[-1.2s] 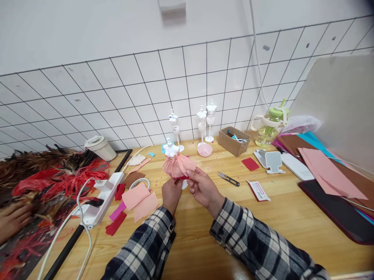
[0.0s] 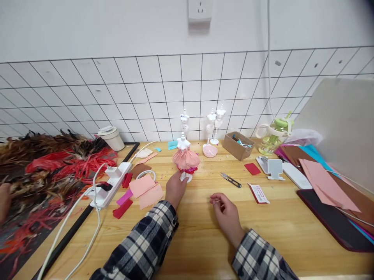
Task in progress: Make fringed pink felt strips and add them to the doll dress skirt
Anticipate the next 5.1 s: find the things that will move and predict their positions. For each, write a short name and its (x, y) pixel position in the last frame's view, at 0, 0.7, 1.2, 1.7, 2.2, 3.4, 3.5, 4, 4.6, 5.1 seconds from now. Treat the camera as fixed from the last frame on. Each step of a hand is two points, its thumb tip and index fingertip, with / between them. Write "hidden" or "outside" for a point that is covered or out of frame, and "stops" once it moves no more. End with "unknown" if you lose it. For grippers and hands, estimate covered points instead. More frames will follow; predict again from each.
black thread snips: (231, 180) (223, 183) (223, 185) (223, 185) (223, 184) (182, 198) (182, 199) (191, 194) (193, 190) (191, 191)
white tape roll: (146, 176) (146, 176) (146, 176) hidden hidden (170, 179) (169, 178) (183, 190) (170, 187) (173, 186)
wide pink felt piece: (142, 185) (140, 186) (153, 180) (148, 173) (150, 186) stops
narrow pink felt piece: (151, 196) (150, 198) (165, 185) (165, 187) (165, 187) (165, 187) (165, 187) (165, 187) (165, 187) hidden
left hand: (186, 178)/(184, 174) (145, 205)/(143, 193) (152, 192)/(157, 186) (140, 182)/(141, 178) (144, 181)/(148, 180) (174, 190)/(165, 184) (175, 192)/(167, 185) (188, 203)/(181, 194) (181, 199)/(182, 186) (180, 191)/(181, 189)
right hand: (212, 203)/(210, 200) (226, 188)/(222, 180) (226, 188)/(222, 181) (230, 186)/(224, 180) (230, 187)/(223, 181) (175, 199)/(178, 186) (176, 197)/(180, 181) (186, 194)/(183, 190) (186, 191)/(184, 186) (182, 199)/(182, 193)

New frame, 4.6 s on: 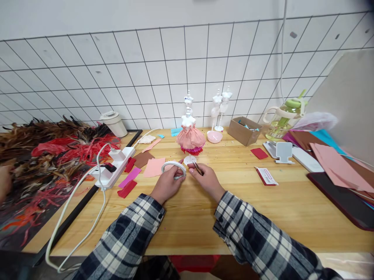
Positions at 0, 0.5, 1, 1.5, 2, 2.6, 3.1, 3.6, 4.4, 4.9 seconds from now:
black thread snips: (198, 169) (196, 171) (197, 170) (198, 169) (189, 177) (188, 178) (188, 178) (189, 175) (197, 170) (187, 175)
left hand: (185, 178)/(186, 167) (184, 170)/(185, 170) (184, 173)/(181, 167) (181, 170)/(174, 160) (180, 170)/(174, 160) (182, 171)/(176, 160) (182, 172)/(176, 161) (182, 172)/(176, 161) (184, 176)/(182, 162) (180, 170)/(173, 158)
right hand: (190, 170)/(188, 166) (187, 179)/(186, 173) (186, 178)/(190, 173) (191, 171)/(189, 168) (191, 171)/(189, 185) (189, 173)/(189, 186) (188, 172)/(190, 185) (190, 171)/(192, 184) (189, 175)/(190, 176) (190, 170)/(191, 186)

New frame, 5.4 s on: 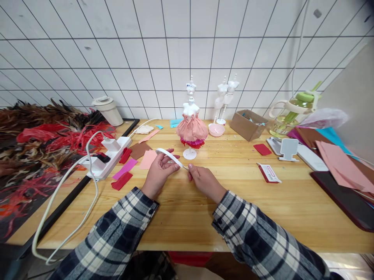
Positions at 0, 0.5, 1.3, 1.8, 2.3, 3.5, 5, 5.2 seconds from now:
black thread snips: (186, 169) (188, 172) (187, 170) (187, 166) (199, 162) (194, 166) (187, 169) (186, 169)
left hand: (180, 165)/(173, 151) (182, 167)/(176, 152) (185, 168)/(177, 153) (181, 165)/(171, 148) (187, 170)/(175, 147) (183, 165)/(167, 144) (181, 166)/(172, 147) (182, 165)/(173, 148)
right hand: (189, 164)/(191, 181) (188, 165)/(190, 180) (187, 166)/(187, 178) (190, 164)/(188, 176) (189, 166)/(190, 167) (195, 161)/(189, 170) (187, 168)/(185, 176) (187, 168)/(184, 175)

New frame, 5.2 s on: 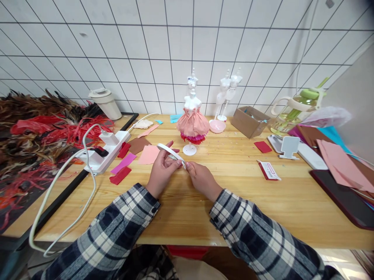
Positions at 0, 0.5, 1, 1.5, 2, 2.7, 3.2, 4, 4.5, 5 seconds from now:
left hand: (182, 161)/(173, 143) (182, 161)/(170, 141) (185, 163)/(171, 140) (185, 164)/(169, 139) (185, 164)/(168, 139) (184, 163)/(161, 138) (187, 165)/(163, 138) (183, 162)/(168, 139) (184, 163)/(167, 139) (183, 162)/(162, 137)

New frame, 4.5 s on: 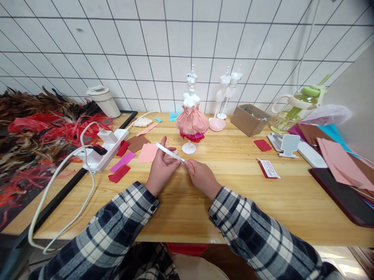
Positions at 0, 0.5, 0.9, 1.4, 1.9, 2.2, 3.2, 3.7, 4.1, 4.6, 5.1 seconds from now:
black thread snips: (185, 162) (184, 164) (185, 164) (185, 165) (184, 165) (184, 164) (191, 164) (195, 164) (193, 162) (192, 164) (197, 158)
left hand: (183, 161)/(165, 137) (182, 160)/(160, 135) (184, 162)/(163, 136) (184, 165)/(165, 136) (186, 165)/(166, 137) (186, 164)/(167, 137) (180, 160)/(167, 139) (186, 168)/(172, 138) (180, 167)/(171, 137) (185, 164)/(166, 136) (181, 159)/(160, 135)
right hand: (185, 163)/(185, 171) (187, 161)/(186, 171) (187, 162)/(187, 172) (187, 163)/(187, 173) (185, 163)/(183, 171) (185, 163)/(181, 169) (187, 160)/(186, 168) (184, 165)/(184, 165) (184, 166)/(185, 166) (184, 165)/(182, 164) (192, 157)/(188, 158)

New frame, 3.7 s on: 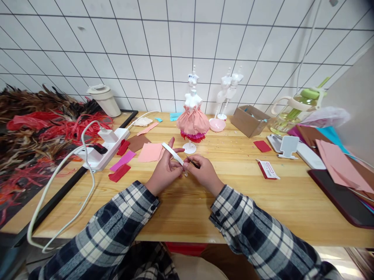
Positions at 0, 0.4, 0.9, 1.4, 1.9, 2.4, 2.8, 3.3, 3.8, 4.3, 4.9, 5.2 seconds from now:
black thread snips: (195, 164) (194, 162) (193, 164) (198, 158) (187, 166) (185, 164) (185, 164) (184, 162) (184, 164) (187, 161) (194, 164) (198, 159)
white tape roll: (173, 153) (173, 153) (168, 152) (163, 151) (166, 151) (167, 151) (168, 151) (165, 150) (168, 152) (166, 151) (169, 153) (165, 151)
left hand: (187, 168)/(173, 138) (180, 166)/(172, 137) (186, 164)/(167, 136) (182, 159)/(161, 134) (183, 161)/(163, 136) (185, 163)/(165, 136) (184, 162)/(166, 137) (178, 157)/(167, 137) (182, 160)/(167, 137) (181, 160)/(163, 134) (186, 165)/(166, 135) (184, 163)/(163, 134)
right hand: (185, 165)/(184, 165) (185, 165)/(186, 166) (185, 165)/(183, 164) (192, 156)/(188, 158) (188, 161)/(188, 174) (186, 163)/(184, 170) (185, 163)/(185, 170) (186, 161)/(185, 170) (185, 163)/(184, 171) (189, 159)/(191, 173) (186, 166)/(186, 166) (191, 158)/(190, 157)

